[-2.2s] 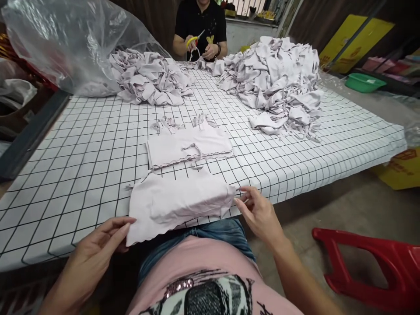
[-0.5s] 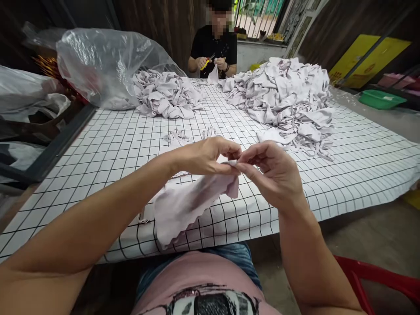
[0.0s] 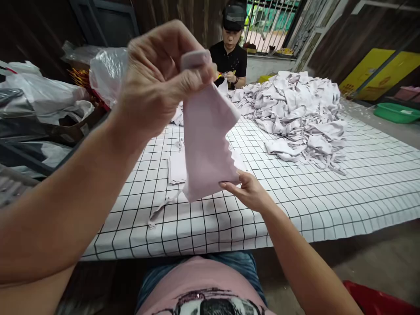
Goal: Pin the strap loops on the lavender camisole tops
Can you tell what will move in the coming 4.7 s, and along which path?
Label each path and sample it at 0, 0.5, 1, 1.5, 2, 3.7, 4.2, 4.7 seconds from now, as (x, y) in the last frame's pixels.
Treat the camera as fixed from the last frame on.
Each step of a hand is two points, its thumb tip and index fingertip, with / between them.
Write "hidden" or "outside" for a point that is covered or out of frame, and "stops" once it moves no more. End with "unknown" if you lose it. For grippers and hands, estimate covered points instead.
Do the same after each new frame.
lavender camisole top: (206, 144) (201, 108) (200, 124) (203, 157) (203, 158) (201, 157) (200, 157) (198, 154)
left hand: (214, 73)/(201, 74) (152, 67)/(148, 71) (166, 114)/(165, 116) (171, 172)/(174, 173) (176, 177)/(177, 180) (230, 158)/(234, 155) (236, 141)/(233, 145) (232, 137)/(229, 141)
right hand: (224, 183)/(221, 182) (238, 95)/(240, 99) (238, 119)/(237, 118) (245, 166)/(237, 164) (239, 172)/(236, 170) (239, 156)/(234, 151) (235, 150)/(237, 147) (228, 148)/(227, 153)

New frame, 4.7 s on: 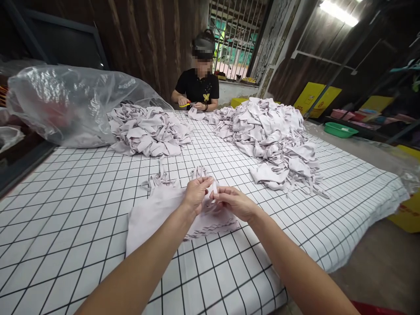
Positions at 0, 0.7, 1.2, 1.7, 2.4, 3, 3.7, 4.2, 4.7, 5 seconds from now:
lavender camisole top: (172, 208) (176, 206) (173, 206) (176, 204) (189, 217) (187, 217) (188, 218) stops
left hand: (216, 178)/(213, 181) (220, 179)/(216, 181) (212, 174)/(210, 175) (212, 177)/(211, 177) (198, 198)/(191, 198) (197, 193)/(198, 194) (196, 197)/(198, 197) stops
right hand: (213, 195)/(211, 200) (229, 198)/(222, 207) (227, 213)/(219, 218) (230, 199)/(222, 203) (204, 181)/(202, 177) (198, 189)/(198, 188) (200, 190)/(201, 191) (197, 193)/(199, 196) stops

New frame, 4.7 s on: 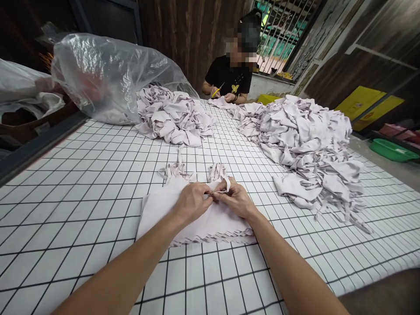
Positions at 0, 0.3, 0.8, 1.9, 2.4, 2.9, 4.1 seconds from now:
lavender camisole top: (200, 220) (201, 221) (201, 220) (204, 214) (204, 217) (195, 214) (194, 213)
left hand: (211, 196)/(213, 199) (212, 195)/(214, 198) (213, 195)/(214, 200) (216, 196)/(212, 198) (216, 196)/(214, 186) (192, 197)/(195, 188) (194, 201)/(194, 186)
right hand: (216, 193)/(216, 196) (216, 194)/(217, 195) (218, 195)/(218, 197) (217, 153)/(216, 151) (222, 173)/(222, 167) (179, 170)/(187, 177) (178, 163)/(180, 161)

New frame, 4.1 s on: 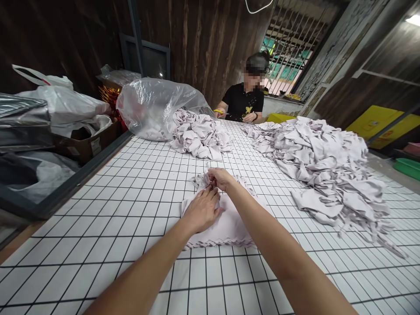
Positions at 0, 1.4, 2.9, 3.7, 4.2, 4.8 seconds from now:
left hand: (224, 207)/(222, 195) (223, 208)/(222, 196) (223, 208)/(221, 193) (212, 189)/(214, 192) (212, 191)/(213, 194) (210, 192)/(209, 197)
right hand: (208, 174)/(209, 172) (225, 194)/(227, 200) (256, 228)/(250, 231) (217, 185)/(220, 189) (215, 186)/(217, 189) (222, 180)/(225, 181)

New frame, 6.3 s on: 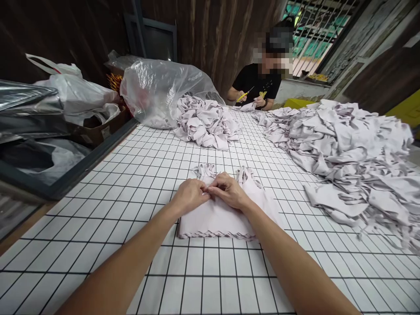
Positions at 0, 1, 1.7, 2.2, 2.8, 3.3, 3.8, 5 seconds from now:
lavender camisole top: (220, 214) (218, 213) (219, 214) (224, 215) (228, 212) (222, 211) (218, 211) (220, 207)
left hand: (210, 194)/(201, 199) (208, 197)/(203, 200) (210, 195)/(207, 199) (208, 196)/(206, 199) (212, 197)/(204, 199) (212, 185)/(205, 186) (206, 171)/(202, 168) (210, 162)/(209, 165)
right hand: (209, 189)/(209, 192) (210, 191)/(211, 194) (211, 191)/(212, 194) (214, 188)/(216, 198) (209, 162)/(218, 167) (203, 161)/(205, 162) (211, 168)/(206, 168) (221, 160)/(219, 160)

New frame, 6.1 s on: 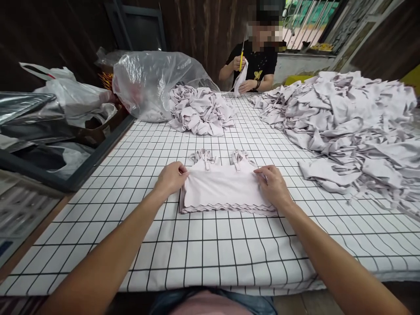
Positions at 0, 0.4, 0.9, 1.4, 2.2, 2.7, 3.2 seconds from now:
lavender camisole top: (328, 172) (328, 172) (329, 172) (329, 225) (256, 218) (266, 203) (236, 238)
left hand: (187, 174)/(185, 175) (199, 187)/(200, 174) (195, 191)/(198, 174) (273, 203)/(265, 170) (239, 220)/(249, 223) (214, 172)/(205, 178) (187, 209)/(172, 215)
right hand: (258, 174)/(253, 173) (254, 176)/(250, 171) (317, 174)/(313, 174) (319, 157)/(316, 170) (271, 220)/(255, 212) (356, 180)/(353, 192) (311, 234)/(319, 249)

